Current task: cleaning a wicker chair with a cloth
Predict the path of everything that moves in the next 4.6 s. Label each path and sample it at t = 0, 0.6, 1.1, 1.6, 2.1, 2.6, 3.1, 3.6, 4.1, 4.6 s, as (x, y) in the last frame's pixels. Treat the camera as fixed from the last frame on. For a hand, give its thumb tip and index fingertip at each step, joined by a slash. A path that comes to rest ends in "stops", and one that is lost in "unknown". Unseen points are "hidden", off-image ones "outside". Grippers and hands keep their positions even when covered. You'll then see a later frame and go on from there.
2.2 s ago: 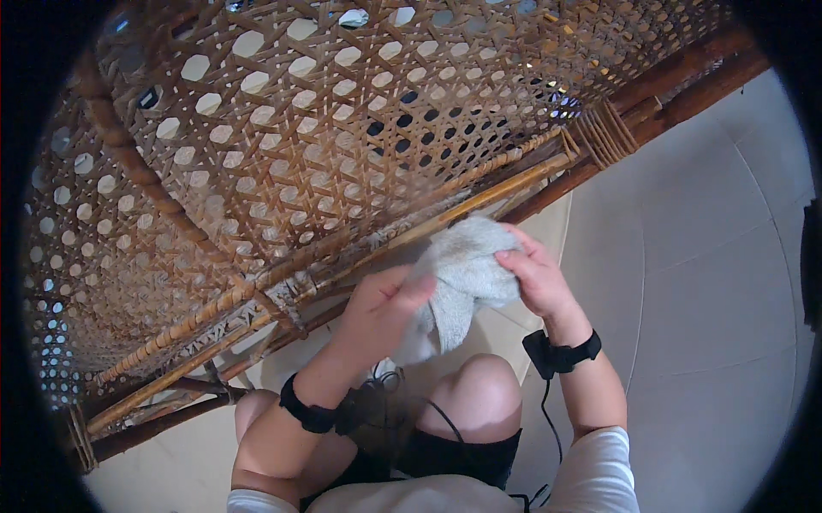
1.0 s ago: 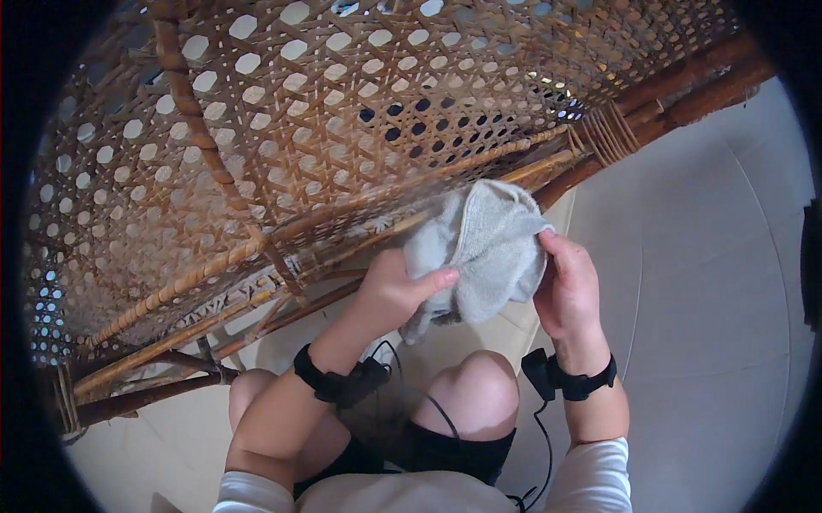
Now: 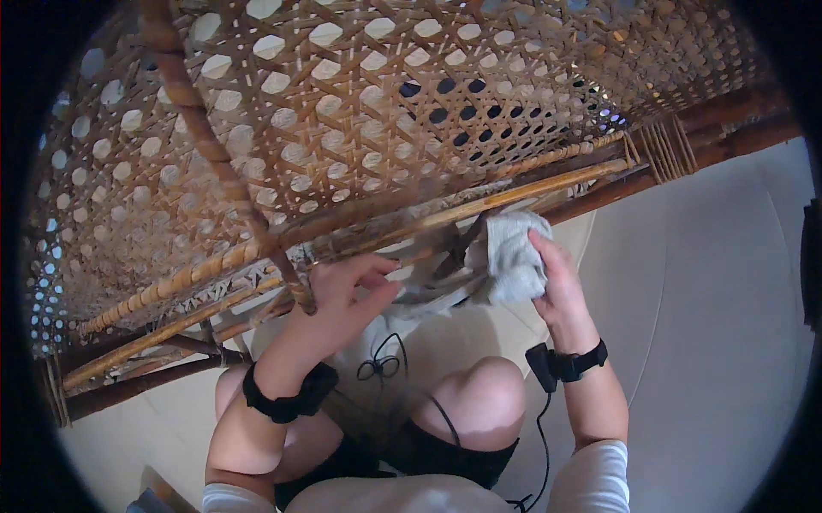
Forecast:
light grey cloth: (503, 263) (448, 235) (506, 276) (466, 280) (433, 283) (482, 278) (444, 282) (422, 282) (400, 287) (337, 282)
left hand: (398, 290)/(389, 271) (419, 303)/(416, 283) (440, 312)/(432, 260) (442, 288)/(446, 280) (419, 270)/(439, 269) (419, 287)/(417, 274) (386, 407)/(376, 380) (253, 338)/(234, 289) (203, 348)/(173, 340) (107, 380)/(78, 325)
right hand: (532, 233)/(511, 229) (458, 242)/(463, 205) (528, 277)/(513, 236) (503, 279)/(488, 243) (471, 300)/(465, 255) (504, 238)/(512, 226) (475, 214)/(480, 223) (441, 252)/(435, 241) (425, 253)/(428, 242) (346, 288)/(348, 282)

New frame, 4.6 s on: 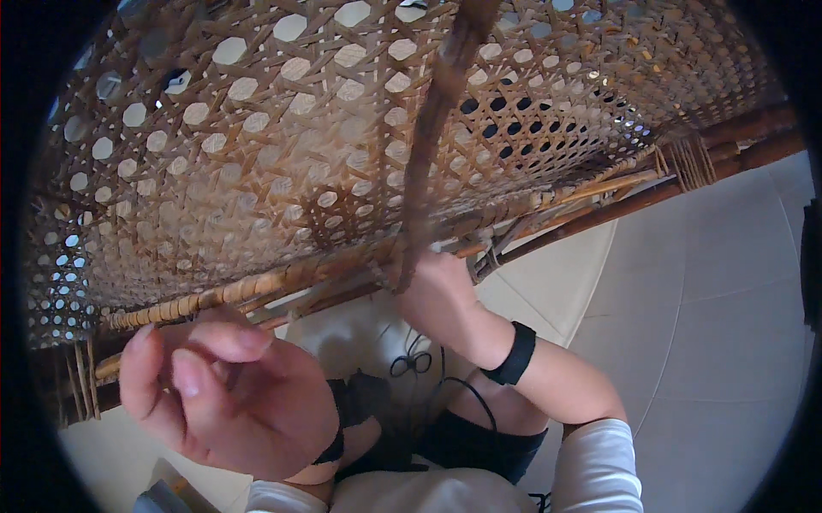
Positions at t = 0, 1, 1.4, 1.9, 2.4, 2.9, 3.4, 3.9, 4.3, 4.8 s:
light grey cloth: (392, 276) (350, 292) (324, 272) (325, 272) (311, 274) (355, 294) (422, 334) (422, 309) (403, 268) (430, 271)
left hand: (175, 374)/(135, 311) (90, 431)/(57, 371) unknown
right hand: (400, 282)/(402, 276) (387, 314)/(388, 307) (327, 329)/(326, 325) (328, 313)/(324, 292) (317, 307)/(302, 290) (375, 296)/(364, 274) (465, 343)/(437, 312) (455, 280)/(439, 249) (436, 261)/(444, 267) (456, 252)/(458, 255)

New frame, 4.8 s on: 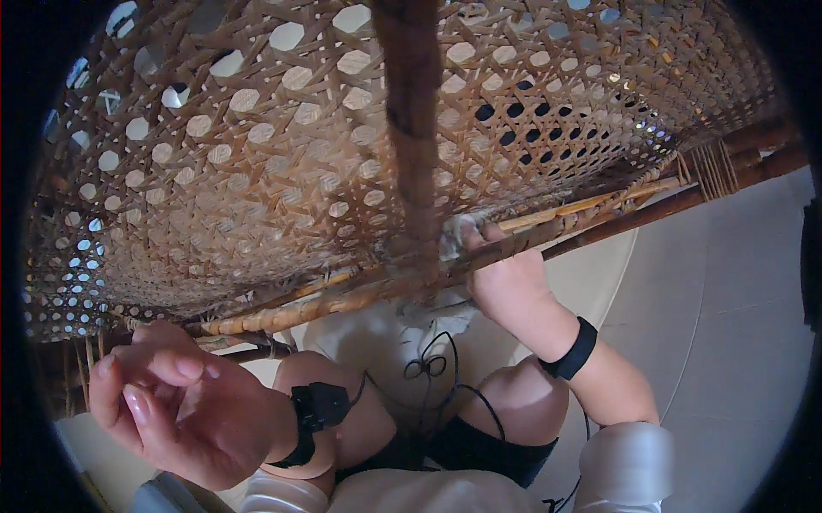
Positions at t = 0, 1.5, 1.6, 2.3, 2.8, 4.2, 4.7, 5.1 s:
light grey cloth: (447, 276) (532, 336) (534, 341) (481, 268) (487, 284) (511, 276) (543, 269) (546, 263)
left hand: (138, 425)/(101, 350) (538, 301)/(516, 315) (540, 303)/(518, 316) (502, 357)/(459, 347) (502, 356)/(462, 347) (450, 352)/(436, 337) (451, 351)/(443, 326) (441, 348)/(435, 326)
right hand: (474, 257)/(476, 260) (536, 324)/(520, 280) (536, 324)/(518, 282) (503, 259)/(504, 247) (517, 284)/(511, 260) (545, 229)/(550, 217) (589, 230)/(610, 207) (581, 242)/(592, 221)

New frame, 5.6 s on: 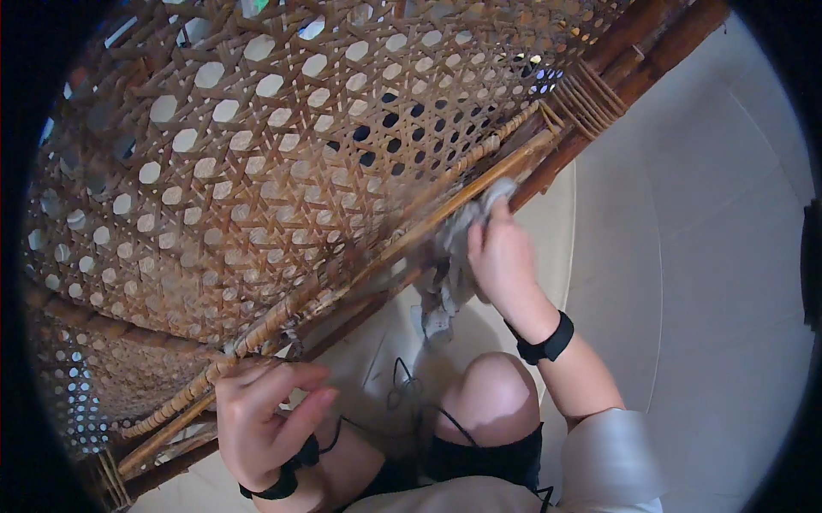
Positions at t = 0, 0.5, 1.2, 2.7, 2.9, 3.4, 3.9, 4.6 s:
light grey cloth: (456, 250) (437, 294) (479, 238) (469, 257) (480, 267) (443, 291) (506, 242) (545, 151)
left hand: (329, 393)/(318, 379) (334, 386)/(323, 372) (340, 400)/(318, 382) (373, 406)/(357, 367) (450, 356)/(421, 273) (397, 300)/(369, 263) (390, 299)/(381, 273) (404, 359)/(407, 325)
right hand: (479, 225)/(493, 218) (453, 274)/(458, 269) (501, 219)/(503, 174) (503, 256)/(487, 216) (527, 280)/(505, 215) (474, 257)/(478, 227) (556, 228)/(502, 202) (563, 181)/(550, 149)

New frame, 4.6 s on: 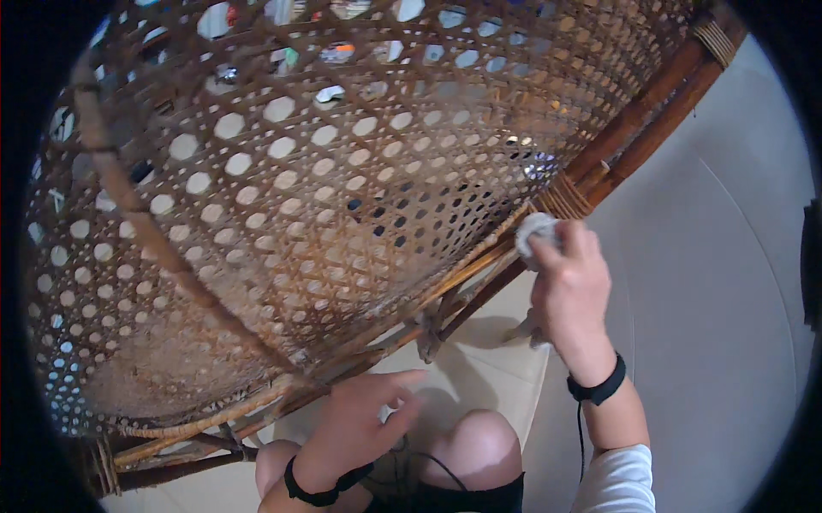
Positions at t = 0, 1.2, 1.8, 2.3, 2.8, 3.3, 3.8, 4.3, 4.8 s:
light grey cloth: (536, 244) (314, 339) (329, 375) (376, 387) (348, 434) (328, 430) (213, 447) (238, 441) (265, 446)
right hand: (547, 267)/(540, 241) (331, 362)/(308, 356) (348, 378)/(313, 364) (395, 384)/(369, 353) (365, 438)/(345, 421) (364, 426)/(320, 421) (234, 457)/(201, 438) (258, 447)/(238, 425) (298, 456)/(268, 429)

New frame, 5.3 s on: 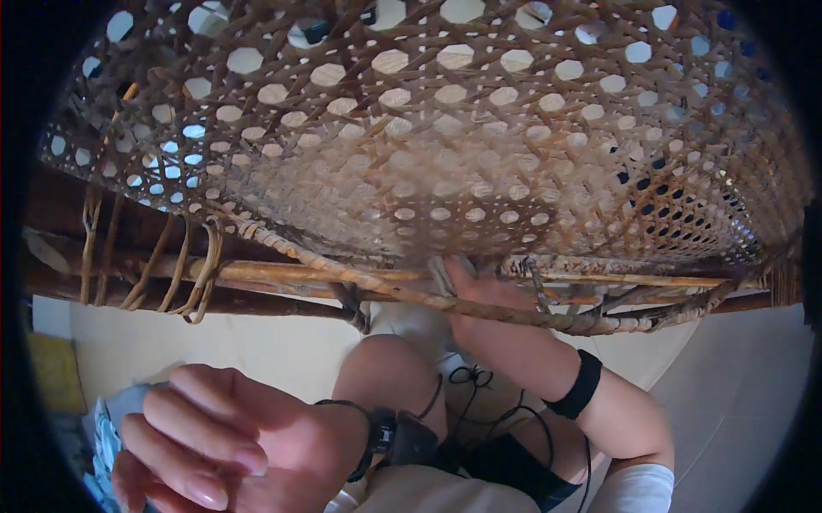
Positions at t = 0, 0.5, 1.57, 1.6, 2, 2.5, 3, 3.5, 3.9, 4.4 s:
light grey cloth: (424, 314) (426, 301) (486, 302) (485, 300) (508, 306) (551, 292) (562, 294) (555, 293) (573, 296) (593, 300)
left hand: (165, 506)/(144, 500) (164, 493)/(146, 488) (193, 507)/(183, 505) (194, 510)/(186, 510) (220, 508)/(218, 505) outside outside outside/(278, 509) (248, 477)/(222, 444) (316, 467)/(303, 409)
right hand: (463, 310)/(461, 267) (453, 310)/(455, 266) (502, 330)/(503, 283) (500, 326)/(502, 278) (529, 344)/(523, 288) (554, 329)/(552, 285) (570, 323)/(573, 275) (571, 330)/(568, 283) (580, 336)/(586, 294) (612, 323)/(614, 277)

